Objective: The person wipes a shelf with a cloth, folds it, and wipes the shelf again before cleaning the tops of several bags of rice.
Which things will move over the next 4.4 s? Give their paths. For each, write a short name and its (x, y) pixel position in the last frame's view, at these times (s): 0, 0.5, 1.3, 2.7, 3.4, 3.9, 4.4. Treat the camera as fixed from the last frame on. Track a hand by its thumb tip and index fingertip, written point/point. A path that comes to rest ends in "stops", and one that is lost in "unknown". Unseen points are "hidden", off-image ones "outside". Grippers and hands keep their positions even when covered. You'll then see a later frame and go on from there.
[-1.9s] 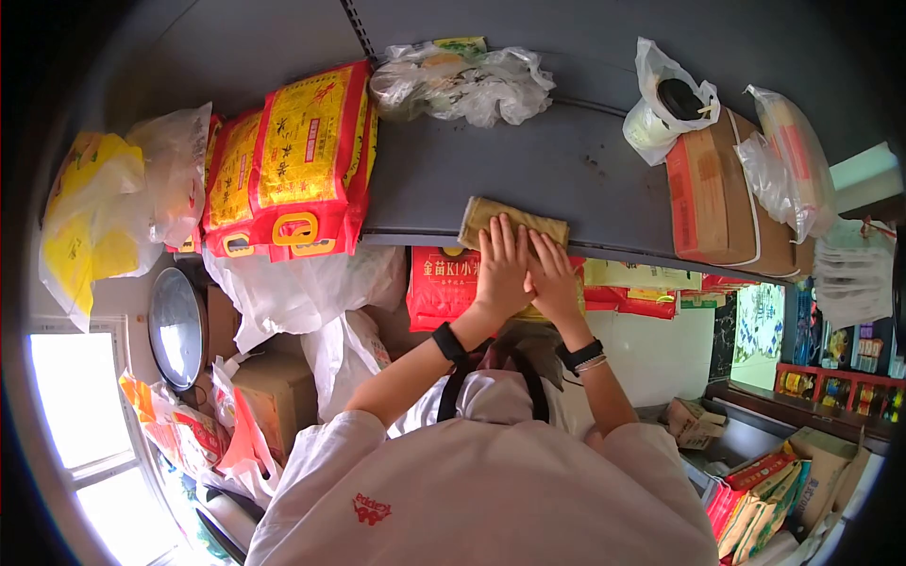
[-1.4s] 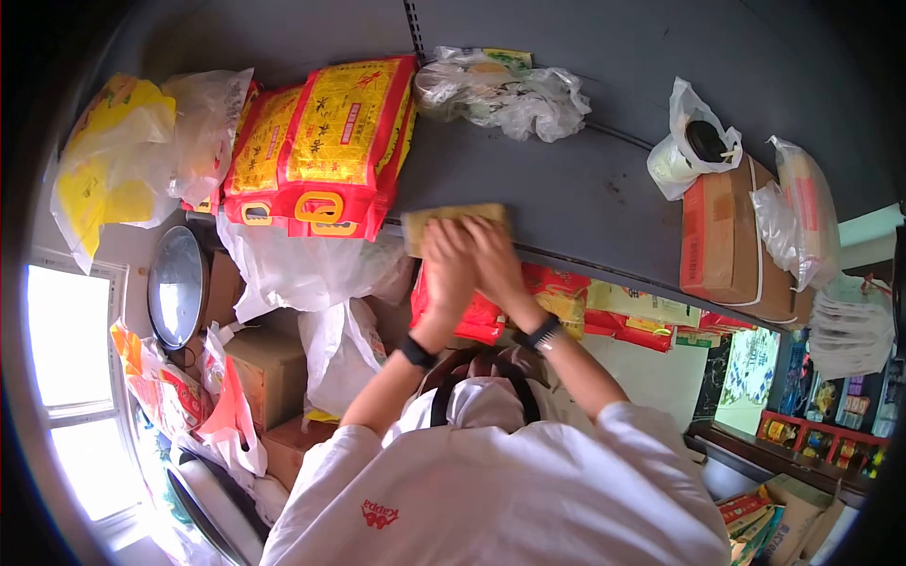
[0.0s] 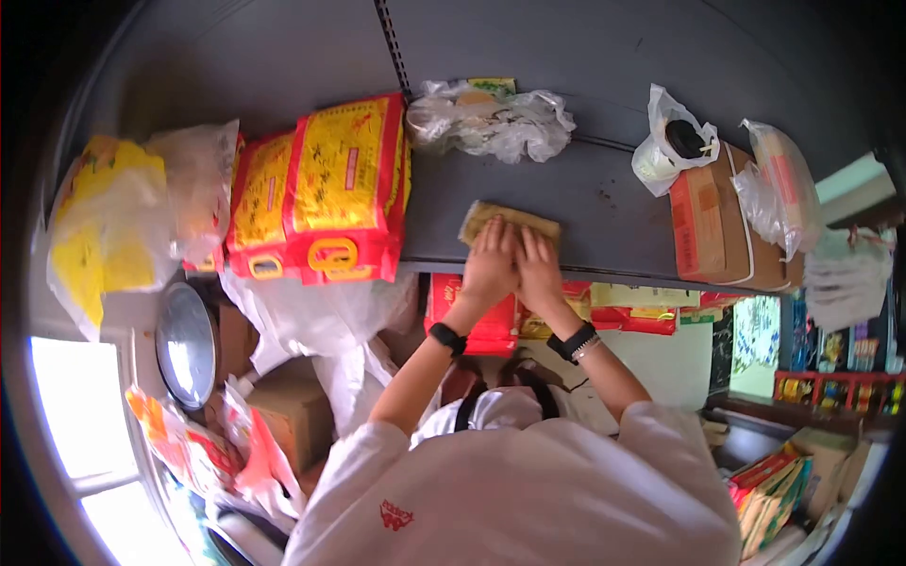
olive-brown cleaning cloth: (511, 226) (453, 200) (625, 229) (604, 205) (590, 147) (580, 172) (566, 241)
left hand: (513, 262)/(508, 225) (454, 224)/(448, 205) (631, 261)/(632, 234) (608, 224)/(598, 195) (590, 160)/(575, 139) (591, 186)/(569, 165) (571, 280)/(560, 240)
right hand: (514, 273)/(516, 234) (456, 224)/(460, 203) (637, 257)/(636, 253) (606, 233)/(611, 204) (585, 167)/(586, 143) (582, 195)/(583, 164) (581, 280)/(568, 245)

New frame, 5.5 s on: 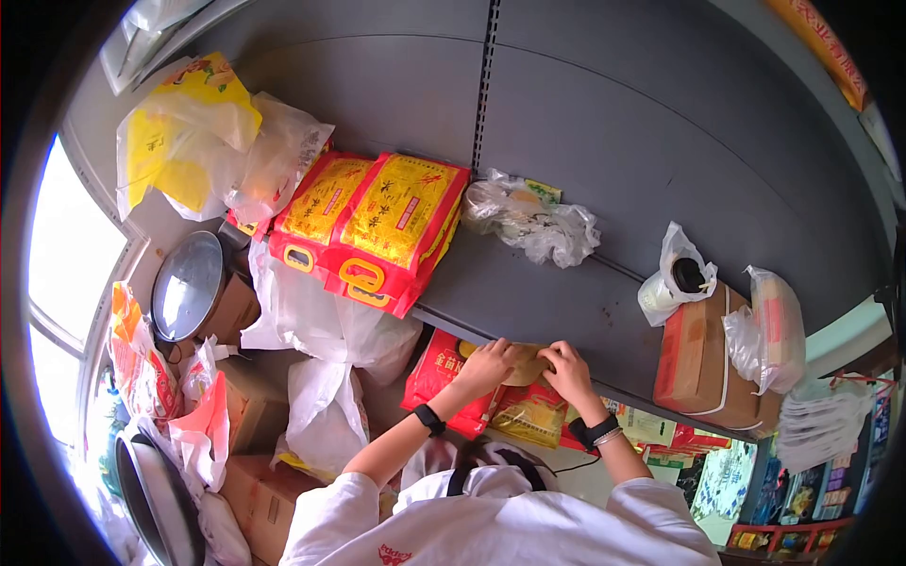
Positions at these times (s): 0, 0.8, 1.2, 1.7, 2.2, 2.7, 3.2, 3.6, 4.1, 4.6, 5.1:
olive-brown cleaning cloth: (521, 364) (529, 362) (537, 293) (604, 91) (539, 18) (552, 1) (498, 100) (572, 4) (711, 111) (591, 24) (630, 130)
left hand: (514, 371)/(518, 351) (512, 360)/(512, 348) (527, 285)/(520, 271) (458, 219)/(460, 208) (399, 302)/(400, 289) (451, 351)/(454, 337) (434, 365)/(440, 354) (395, 343)/(401, 332) (382, 356)/(388, 345) (433, 330)/(440, 322) (538, 264)/(549, 255)
right hand: (546, 372)/(542, 356) (528, 365)/(537, 352) (540, 296)/(548, 288) (628, 86)/(629, 61) (525, 36)/(522, 18) (543, 17)/outside (500, 120)/(489, 104) (558, 37)/(558, 2) (668, 104)/(702, 93) (598, 61)/(587, 33) (614, 143)/(613, 138)

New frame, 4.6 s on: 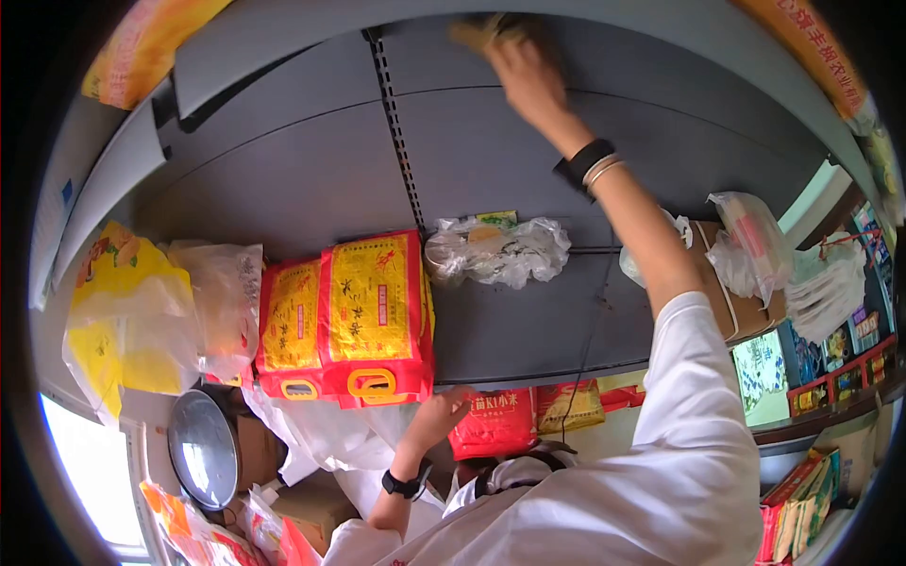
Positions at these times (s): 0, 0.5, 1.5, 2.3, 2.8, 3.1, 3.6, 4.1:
olive-brown cleaning cloth: (491, 34) (563, 129) (475, 144) (363, 99) (390, 199) (340, 126) (331, 188) (342, 193)
left hand: (468, 406)/(468, 394) (535, 306)/(541, 292) (515, 270)/(513, 248) (305, 241)/(308, 215) (299, 249)/(302, 232) (300, 253)/(301, 239) (312, 280)/(313, 267) (348, 333)/(342, 309)
right hand: (512, 73)/(491, 46) (553, 149)/(550, 143) (471, 161)/(446, 150) (367, 106)/(344, 99) (384, 212)/(370, 205) (341, 136)/(315, 123) (333, 204)/(308, 192) (345, 207)/(322, 198)

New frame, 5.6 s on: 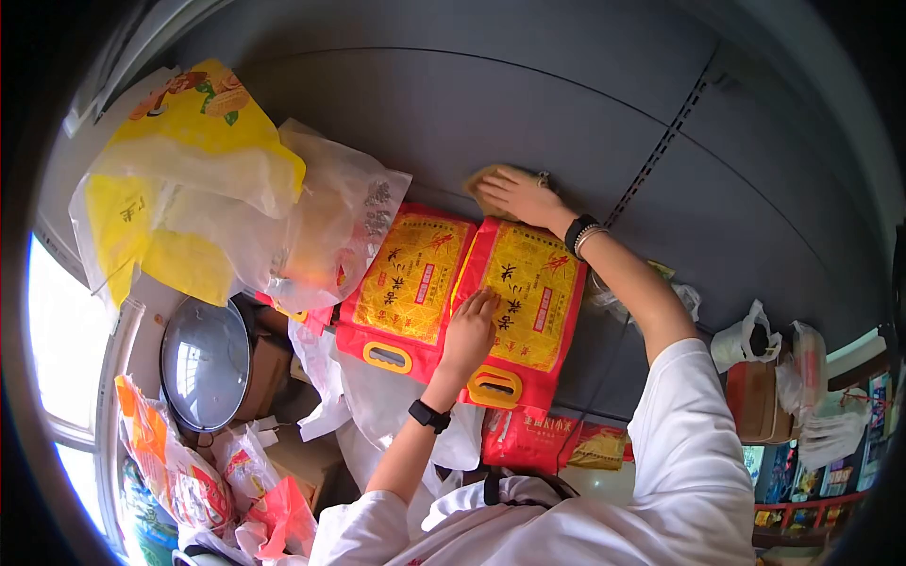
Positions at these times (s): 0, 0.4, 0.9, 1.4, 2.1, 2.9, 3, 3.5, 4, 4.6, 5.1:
olive-brown cleaning cloth: (507, 190) (510, 81) (494, 173) (497, 254) (529, 310) (540, 318) (537, 330) (557, 287) (564, 363) (639, 450) (646, 481)
left hand: (489, 322)/(496, 298) (490, 323)/(493, 298) (491, 323)/(494, 299) (490, 322)/(494, 300) (491, 323)/(494, 299) (491, 322)/(496, 298) (496, 325)/(499, 300) (565, 317)/(562, 286) (583, 387)/(574, 361) (636, 447)/(630, 438) (646, 483)/(643, 477)
right hand: (506, 205)/(482, 192) (508, 91)/(486, 57) (482, 172)/(462, 160) (509, 268)/(507, 237) (527, 346)/(534, 313) (543, 349)/(560, 319) (540, 366)/(554, 332) (552, 325)/(564, 292) (577, 388)/(579, 367) (651, 448)/(648, 436) (658, 471)/(654, 465)

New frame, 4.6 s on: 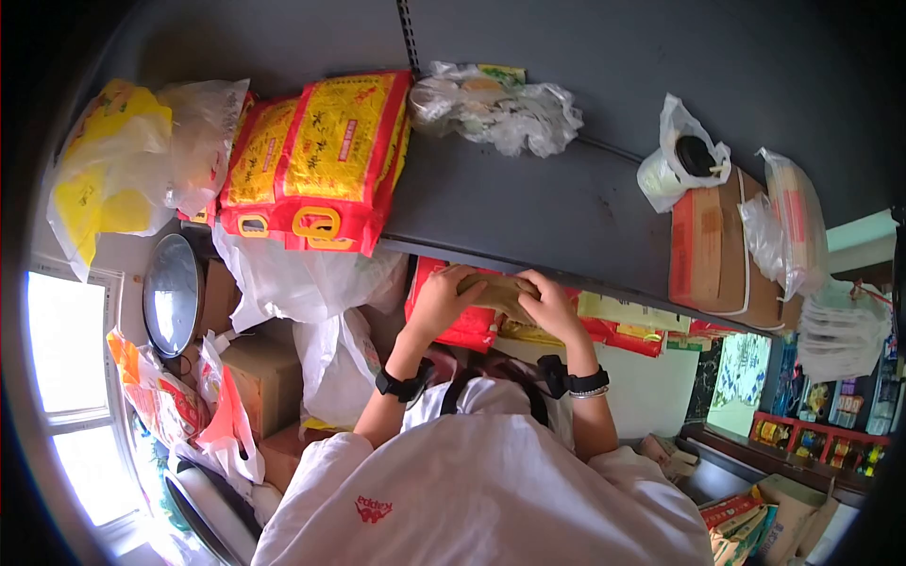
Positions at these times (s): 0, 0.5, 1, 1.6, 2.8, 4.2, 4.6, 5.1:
olive-brown cleaning cloth: (497, 293) (509, 338) (503, 332) (504, 231) (536, 201) (640, 279) (533, 250) (440, 231)
left hand: (481, 285)/(477, 275) (490, 338)/(489, 328) (476, 325)/(470, 318) (467, 262)/(471, 248) (439, 285)/(443, 273) (484, 298)/(488, 284) (462, 318)/(464, 304) (439, 311)/(450, 301)
right hand: (520, 293)/(517, 277) (540, 330)/(533, 320) (536, 327)/(533, 316) (521, 263)/(518, 249) (504, 204)/(517, 176) (623, 280)/(634, 259) (505, 262)/(507, 232) (416, 262)/(400, 226)

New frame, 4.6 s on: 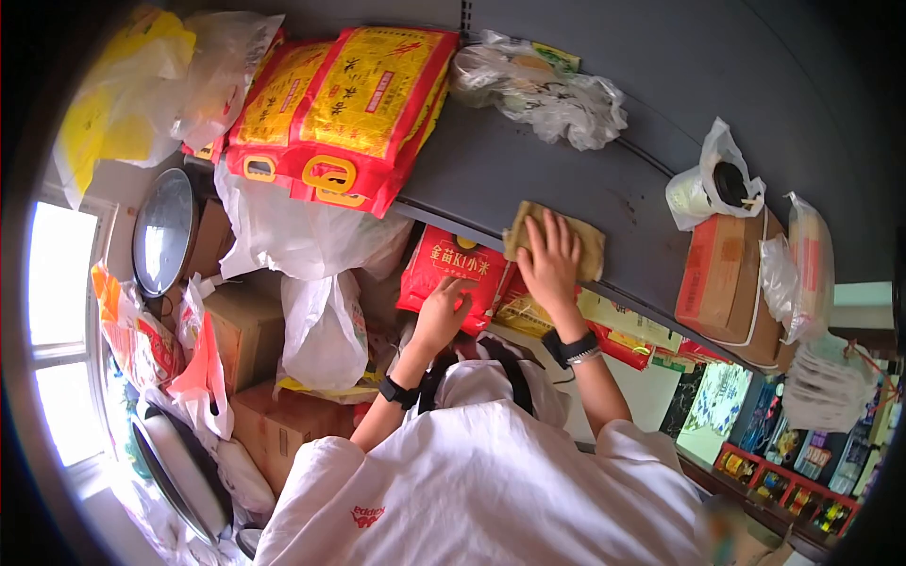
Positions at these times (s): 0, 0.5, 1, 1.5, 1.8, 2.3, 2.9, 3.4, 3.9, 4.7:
olive-brown cleaning cloth: (555, 242) (461, 205) (474, 215) (499, 156) (501, 144) (502, 145) (498, 176) (503, 149) (505, 140) (512, 188)
left hand: (468, 300)/(473, 285) (447, 289)/(460, 280) (489, 248)/(467, 198) (505, 166)/(499, 129) (510, 151)/(503, 118) (512, 150)/(501, 118) (507, 186)/(497, 149) (508, 157)/(502, 123) (511, 138)/(502, 108) (519, 200)/(510, 161)
right hand: (524, 249)/(532, 218) (429, 232)/(420, 192) unknown

